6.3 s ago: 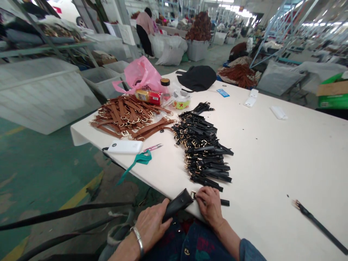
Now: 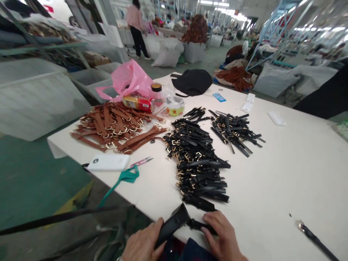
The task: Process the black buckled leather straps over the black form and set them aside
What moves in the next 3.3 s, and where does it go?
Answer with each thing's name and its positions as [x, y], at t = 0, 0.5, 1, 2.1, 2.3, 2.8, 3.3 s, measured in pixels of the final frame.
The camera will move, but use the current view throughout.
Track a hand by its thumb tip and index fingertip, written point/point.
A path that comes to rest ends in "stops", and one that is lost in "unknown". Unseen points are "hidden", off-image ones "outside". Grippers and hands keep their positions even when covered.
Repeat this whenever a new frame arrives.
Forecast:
black flat-tipped form: [173, 223] [183, 231] [175, 231] [178, 234] [183, 232] stops
left hand: [159, 241]/[162, 221] [169, 254]/[173, 230] [162, 253]/[164, 231] [166, 258]/[168, 236] [170, 256]/[173, 233] [169, 253]/[172, 231] [168, 253]/[171, 231]
right hand: [207, 227]/[203, 218] [202, 230]/[199, 223] [197, 233]/[198, 222] [203, 226]/[200, 228] [203, 227]/[199, 228] [199, 229]/[196, 221] [201, 230]/[197, 222]

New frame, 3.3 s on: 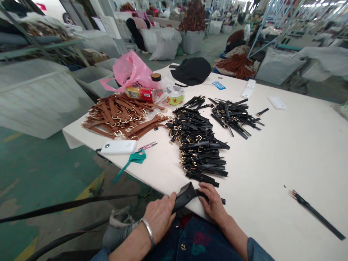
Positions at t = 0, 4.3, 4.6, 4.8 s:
black flat-tipped form: [184, 196] hidden [176, 200] [171, 197]
black buckled leather strap: [207, 197] [234, 205] [302, 200] [288, 195]
right hand: [201, 197]/[198, 191] [232, 209]/[230, 200] [302, 202]/[307, 194] [259, 189]/[260, 179]

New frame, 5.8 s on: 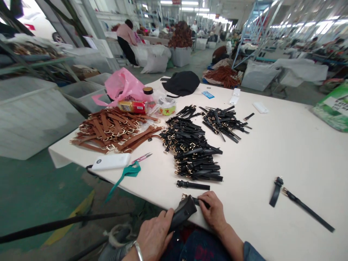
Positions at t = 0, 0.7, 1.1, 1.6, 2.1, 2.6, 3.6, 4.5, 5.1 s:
black flat-tipped form: [183, 213] [177, 206] [175, 202] [177, 201] [174, 202] [177, 202] [175, 199] [178, 203] [178, 202]
left hand: [170, 231]/[174, 214] [166, 220]/[170, 204] [164, 217]/[166, 202] [167, 214]/[168, 201] [164, 216]/[165, 202] [166, 215]/[168, 201] [163, 213]/[167, 200] [168, 216]/[169, 205] [169, 216]/[169, 204]
right hand: [202, 202]/[198, 200] [204, 202]/[201, 202] [203, 203]/[195, 198] [196, 204]/[194, 202] [194, 197]/[194, 202] [194, 195]/[193, 196] [195, 204]/[192, 199] stops

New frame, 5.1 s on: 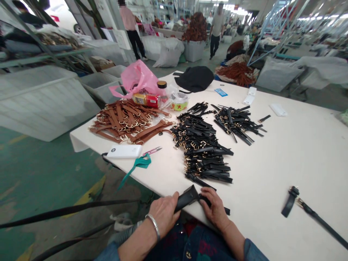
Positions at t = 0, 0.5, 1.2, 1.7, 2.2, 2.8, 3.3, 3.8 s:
black flat-tipped form: [186, 198] [182, 197] [194, 206] [191, 207] [202, 203] [194, 201] [187, 207] [188, 208]
black buckled leather strap: [210, 203] [209, 206] [215, 207] [213, 208] [218, 207] [211, 208] [209, 207] hidden
left hand: [177, 210]/[177, 199] [173, 211]/[172, 200] [184, 219]/[186, 206] [179, 221]/[182, 207] [192, 215]/[194, 202] [185, 215]/[186, 202] [177, 223]/[179, 207] [177, 226]/[180, 205]
right hand: [203, 201]/[200, 195] [203, 204]/[199, 200] [209, 207]/[206, 204] [212, 209]/[209, 202] [213, 209]/[211, 201] [211, 213]/[209, 205] [206, 210]/[205, 204] unknown

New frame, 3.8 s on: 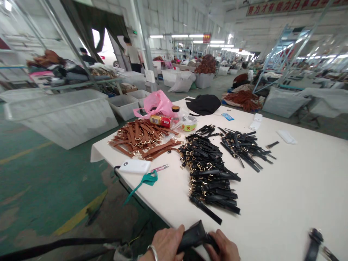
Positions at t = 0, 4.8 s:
black flat-tipped form: [192, 236] [175, 226]
left hand: [179, 256]/[183, 231] [164, 245]/[160, 226]

